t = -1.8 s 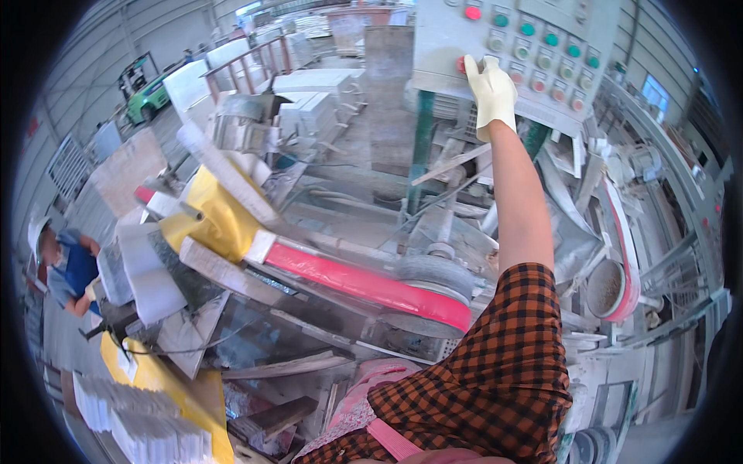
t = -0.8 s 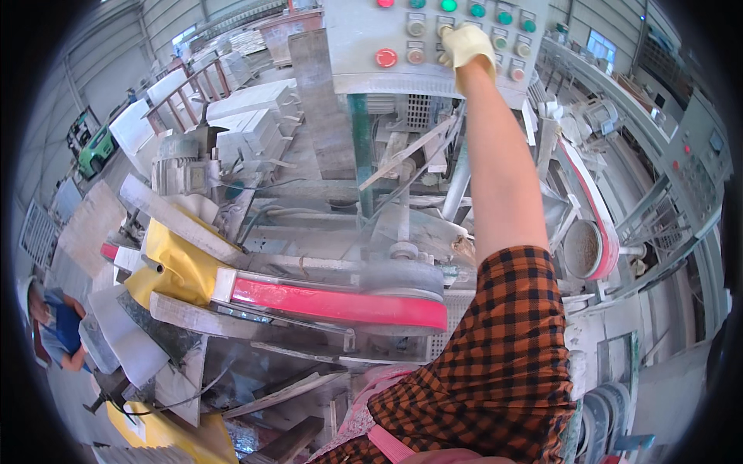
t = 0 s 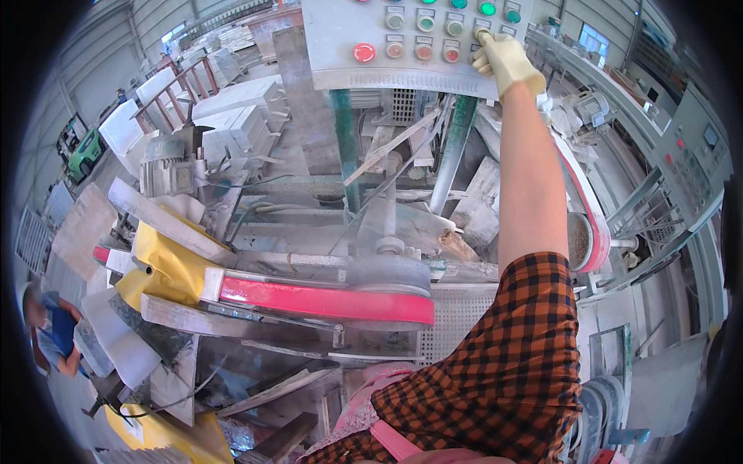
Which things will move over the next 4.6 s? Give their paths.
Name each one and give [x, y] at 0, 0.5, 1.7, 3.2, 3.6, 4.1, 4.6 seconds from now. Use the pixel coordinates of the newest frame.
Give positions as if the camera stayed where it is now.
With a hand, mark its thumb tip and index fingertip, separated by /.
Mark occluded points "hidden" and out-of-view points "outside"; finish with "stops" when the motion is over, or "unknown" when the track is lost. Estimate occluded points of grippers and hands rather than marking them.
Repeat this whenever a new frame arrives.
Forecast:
left hand: [239, 419]/[242, 421] [238, 417]/[240, 419] outside outside stops
right hand: [483, 33]/[479, 49] [500, 37]/[498, 54] [318, 316]/[300, 297] [308, 324]/[314, 317] stops

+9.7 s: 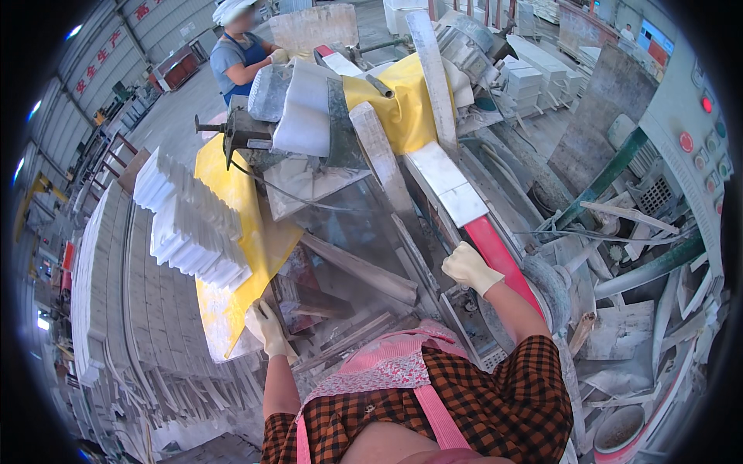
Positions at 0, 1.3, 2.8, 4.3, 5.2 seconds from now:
white marble tile: [464, 205] [464, 205] [464, 205] [473, 239] [469, 247]
right hand: [449, 270]/[456, 270] [451, 269]/[456, 270] [450, 268]/[456, 269] [458, 249]/[458, 222] [458, 257]/[464, 228]

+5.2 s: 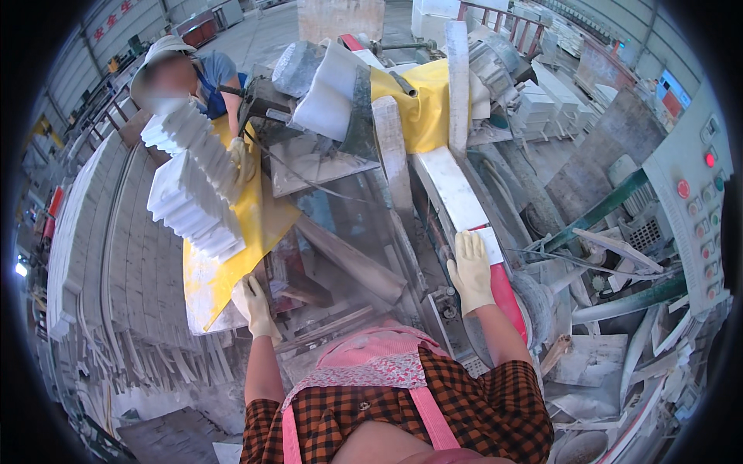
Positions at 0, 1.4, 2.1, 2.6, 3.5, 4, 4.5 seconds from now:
white marble tile: [484, 246] [468, 215] [240, 270] [194, 284] [197, 290] [209, 292] [207, 295]
left hand: [250, 276]/[250, 277] [252, 279]/[252, 279] [244, 286]/[246, 280] [219, 271]/[210, 271] [208, 289]/[203, 286] [202, 286]/[200, 283] [204, 283]/[203, 281]
right hand: [451, 261]/[461, 234] [465, 227]/[461, 204] [263, 265]/[263, 248] [221, 296]/[223, 270] [294, 263]/[293, 250] [429, 236]/[431, 231] [472, 239]/[475, 229]

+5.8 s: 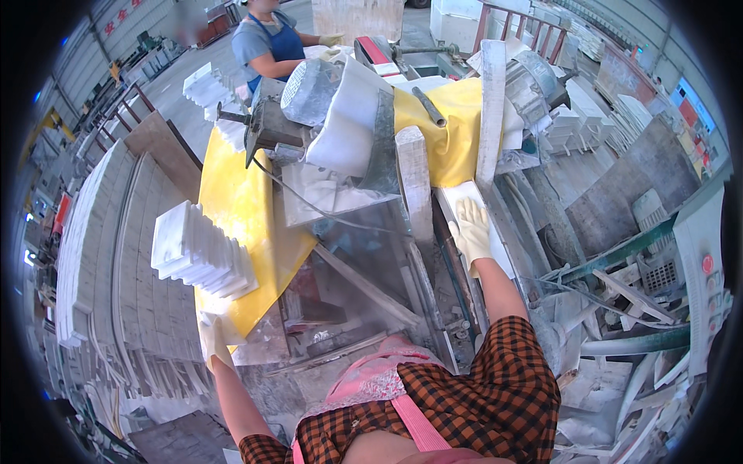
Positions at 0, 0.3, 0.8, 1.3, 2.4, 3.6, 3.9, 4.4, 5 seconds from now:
white marble tile: [470, 215] [473, 234] [495, 278] [499, 278] [487, 241] [246, 334] [232, 329] stops
white marble tile: hidden hidden hidden hidden hidden [477, 228] [477, 228] [468, 212] [478, 236]
left hand: [215, 319]/[208, 314] [218, 316]/[211, 312] [219, 311]/[216, 308] [218, 310]/[215, 307] [216, 308]/[215, 304] [236, 311]/[223, 305] [232, 315]/[218, 310] [229, 322]/[212, 316] [229, 321]/[212, 314]
right hand: [451, 224]/[460, 200] [454, 234]/[464, 210] [490, 299]/[483, 268] [493, 283]/[497, 257] [486, 230]/[491, 232] [240, 352]/[235, 324] [334, 281]/[333, 270] [449, 200]/[462, 188] [456, 223]/[465, 205]

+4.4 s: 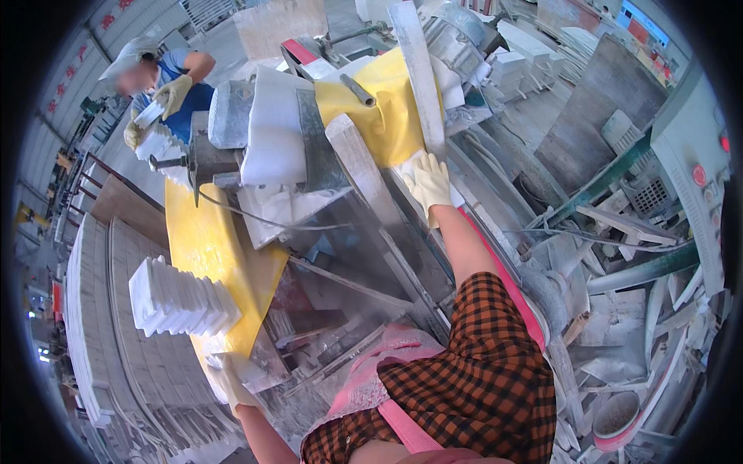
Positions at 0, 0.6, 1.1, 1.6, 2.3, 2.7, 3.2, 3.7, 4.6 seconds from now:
white marble tile: [427, 183] [444, 205] [474, 242] [476, 244] [483, 255] [489, 266] [489, 256] [468, 229] [219, 389]
white marble tile: hidden [421, 179] [452, 215] [456, 218] [460, 225] [464, 229] [464, 229] [456, 229] hidden
left hand: [226, 358]/[211, 356] [227, 357]/[211, 354] [229, 350]/[214, 349] [233, 349]/[215, 350] [233, 349]/[215, 349] [231, 349]/[214, 350] [231, 350]/[214, 353] [232, 351]/[213, 352] [229, 338]/[216, 346]
right hand: [405, 176]/[416, 160] [419, 197]/[424, 176] [451, 237]/[455, 215] [456, 238]/[461, 217] [461, 246]/[464, 225] [499, 298]/[492, 260] [487, 267]/[483, 238] [466, 240]/[462, 211] [223, 369]/[218, 352]

